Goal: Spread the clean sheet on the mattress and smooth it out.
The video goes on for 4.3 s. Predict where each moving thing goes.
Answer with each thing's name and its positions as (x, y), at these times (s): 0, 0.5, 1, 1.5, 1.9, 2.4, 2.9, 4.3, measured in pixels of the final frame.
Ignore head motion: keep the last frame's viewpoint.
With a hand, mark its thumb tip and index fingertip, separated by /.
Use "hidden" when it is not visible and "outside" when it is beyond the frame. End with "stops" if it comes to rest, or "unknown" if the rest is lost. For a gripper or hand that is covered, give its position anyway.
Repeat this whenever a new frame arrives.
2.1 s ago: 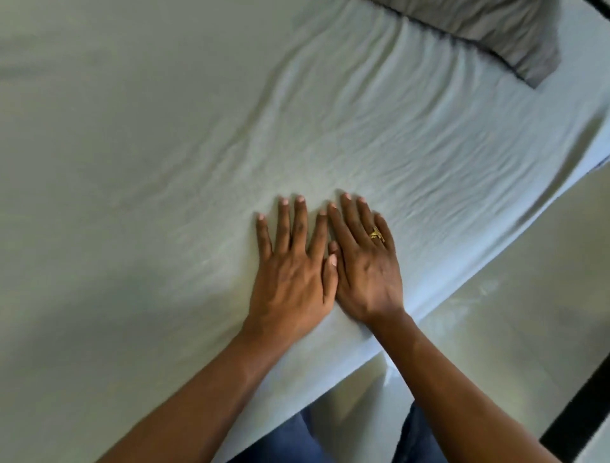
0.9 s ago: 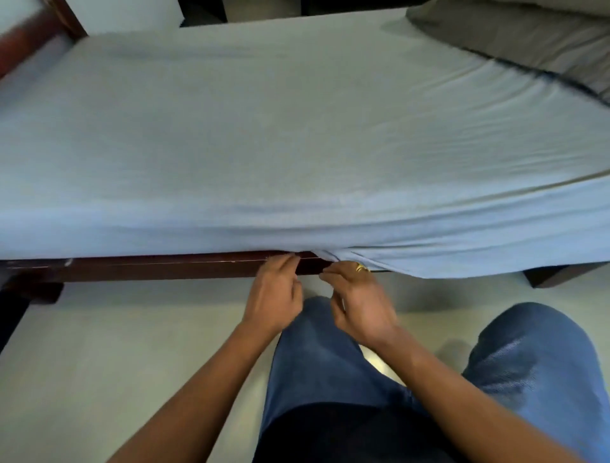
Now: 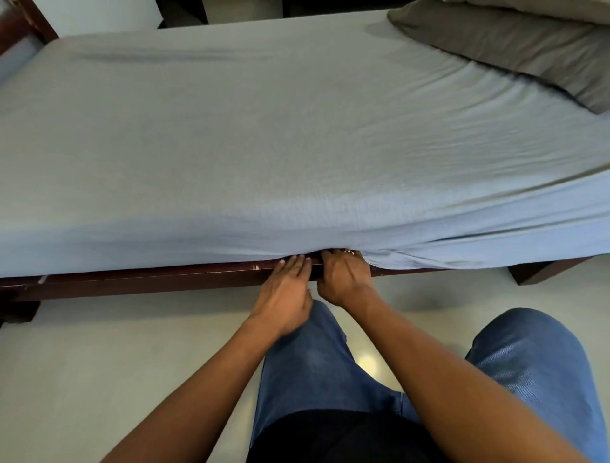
light blue-grey bed sheet: (310, 110) (308, 113) (309, 109) (305, 111) (300, 106) (298, 110) (302, 103) (319, 101)
left hand: (307, 289)/(307, 252) (296, 278)/(296, 267) (342, 283)/(346, 253) (364, 285)/(365, 246) (374, 282)/(373, 248) (407, 286)/(403, 253) (440, 291)/(442, 248) (533, 116)/(535, 102)
right hand: (323, 278)/(324, 253) (311, 286)/(311, 258) (349, 286)/(344, 251) (379, 270)/(387, 254) (393, 275)/(395, 250) (423, 267)/(427, 245) (461, 272)/(461, 242) (549, 120)/(546, 101)

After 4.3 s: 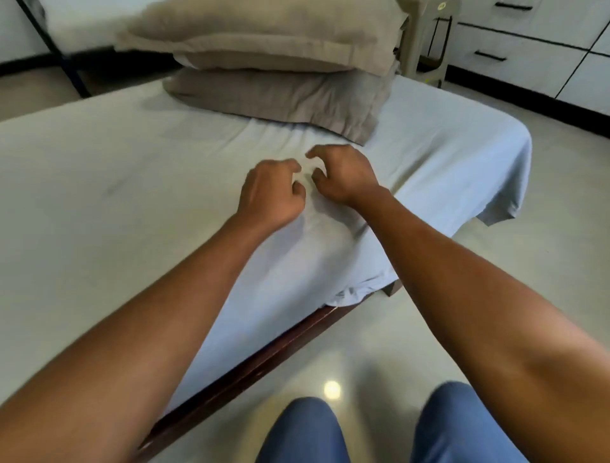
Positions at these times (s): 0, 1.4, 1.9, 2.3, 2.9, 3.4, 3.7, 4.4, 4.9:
light blue-grey bed sheet: (105, 196) (105, 196) (139, 191) (139, 187) (138, 183) (139, 181) (135, 180) (143, 180) (142, 183)
left hand: (298, 180)/(296, 162) (319, 198)/(292, 189) (371, 332)/(360, 303) (374, 318)/(344, 289) (371, 316)/(357, 281) (363, 318)/(345, 281) (370, 320)/(350, 282) (405, 288)/(382, 259) (413, 284)/(390, 251)
right hand: (318, 173)/(310, 154) (310, 181)/(312, 158) (427, 264)/(404, 241) (408, 298)/(379, 272) (398, 308)/(367, 275) (392, 310)/(361, 281) (381, 312)/(353, 283) (438, 265)/(421, 248) (445, 271)/(420, 251)

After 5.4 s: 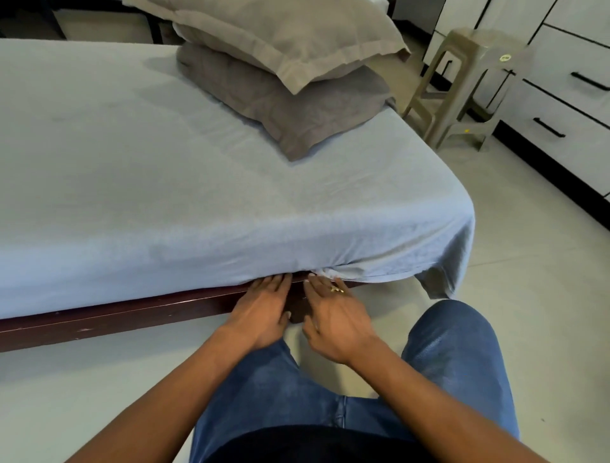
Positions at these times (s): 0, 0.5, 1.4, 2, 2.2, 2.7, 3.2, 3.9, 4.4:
light blue-grey bed sheet: (100, 124) (116, 124) (138, 126) (112, 123) (100, 128) (84, 127) (122, 125) (219, 150) (237, 154)
left hand: (288, 311)/(289, 269) (333, 305)/(344, 263) (362, 295)/(360, 258) (352, 300)/(351, 287) (272, 306)/(270, 305) (233, 311)/(237, 301) (327, 298)/(324, 297) (399, 290)/(409, 255) (418, 282)/(428, 252)
right hand: (310, 315)/(311, 281) (352, 308)/(345, 269) (377, 274)/(377, 256) (389, 274)/(392, 258) (359, 295)/(371, 263) (260, 322)/(251, 280) (334, 291)/(321, 279) (421, 268)/(412, 251) (437, 269)/(436, 236)

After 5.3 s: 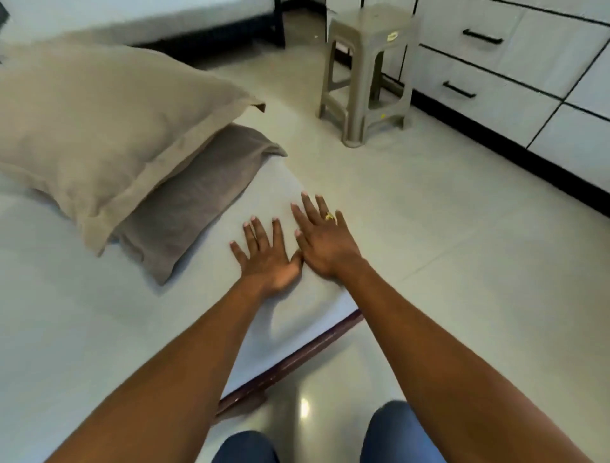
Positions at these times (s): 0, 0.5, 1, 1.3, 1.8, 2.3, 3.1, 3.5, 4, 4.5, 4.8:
light blue-grey bed sheet: (62, 305) (62, 305) (62, 305) (62, 305) (62, 305) (62, 305) (124, 241) (126, 243) (128, 248) (129, 249) (135, 247)
left hand: (300, 246)/(273, 219) (294, 239)/(264, 216) (305, 246)/(260, 220) (340, 242)/(248, 253) (351, 241)/(245, 246) (342, 268)/(256, 287) (377, 256)/(376, 277) (398, 294)/(399, 288) (394, 290)/(394, 289) (398, 299)/(393, 294) (399, 284)/(401, 278)
right hand: (299, 229)/(296, 201) (296, 240)/(291, 202) (288, 229)/(252, 200) (302, 235)/(250, 195) (294, 214)/(246, 213) (307, 249)/(260, 275) (321, 247)/(305, 262) (333, 231)/(330, 241) (381, 251)/(377, 264) (384, 254)/(372, 254) (386, 278)/(384, 268)

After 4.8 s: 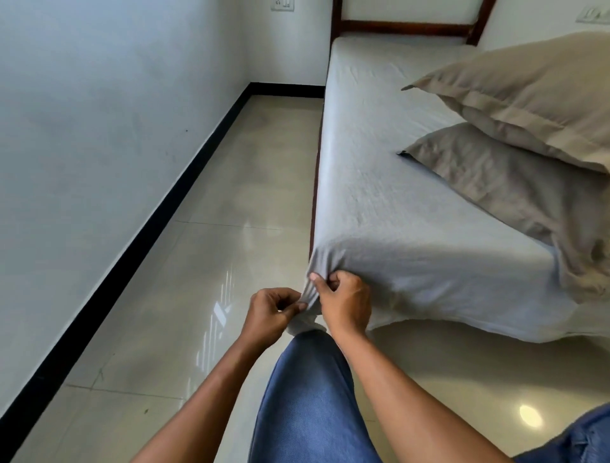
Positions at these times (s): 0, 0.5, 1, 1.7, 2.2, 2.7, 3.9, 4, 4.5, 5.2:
left hand: (303, 306)/(305, 306) (316, 298)/(329, 284) (313, 287)/(336, 298) (310, 293)/(313, 291) (303, 300)/(302, 303) (317, 298)/(322, 290) (313, 331)/(313, 336) (301, 303)/(312, 304) (320, 277)/(324, 287) (314, 273)/(307, 276)
right hand: (311, 270)/(324, 293) (339, 297)/(345, 302) (328, 317)/(325, 310) (335, 300)/(324, 284) (323, 280)/(338, 300) (342, 272)/(337, 272) (320, 296)/(332, 304) (326, 305)/(339, 311) (288, 338)/(298, 329) (324, 303)/(318, 283)

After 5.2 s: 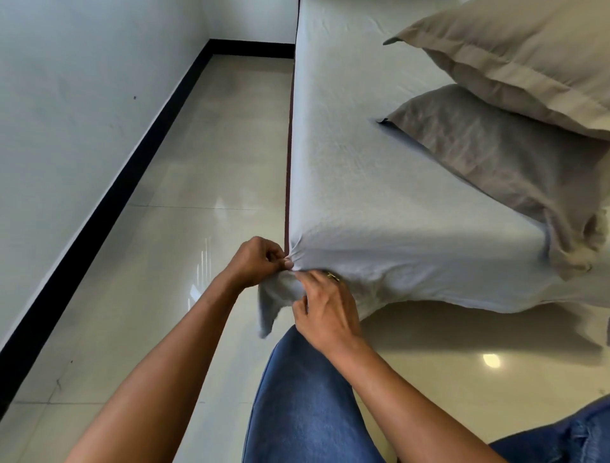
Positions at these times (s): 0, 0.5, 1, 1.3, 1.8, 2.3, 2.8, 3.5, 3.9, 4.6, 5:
left hand: (291, 263)/(284, 268) (289, 255)/(273, 254) (302, 277)/(306, 280) (280, 296)/(296, 268) (272, 294)/(287, 269) (327, 301)/(329, 269) (335, 313)/(340, 275) (359, 320)/(372, 275) (350, 315)/(344, 276) (340, 315)/(334, 273) (370, 322)/(359, 330)
right hand: (304, 299)/(296, 276) (284, 321)/(296, 268) (303, 312)/(303, 280) (309, 309)/(310, 278) (329, 313)/(330, 273) (334, 308)/(343, 276) (355, 326)/(354, 295) (384, 314)/(383, 291) (380, 312)/(384, 281) (352, 327)/(360, 284) (366, 311)/(378, 283)

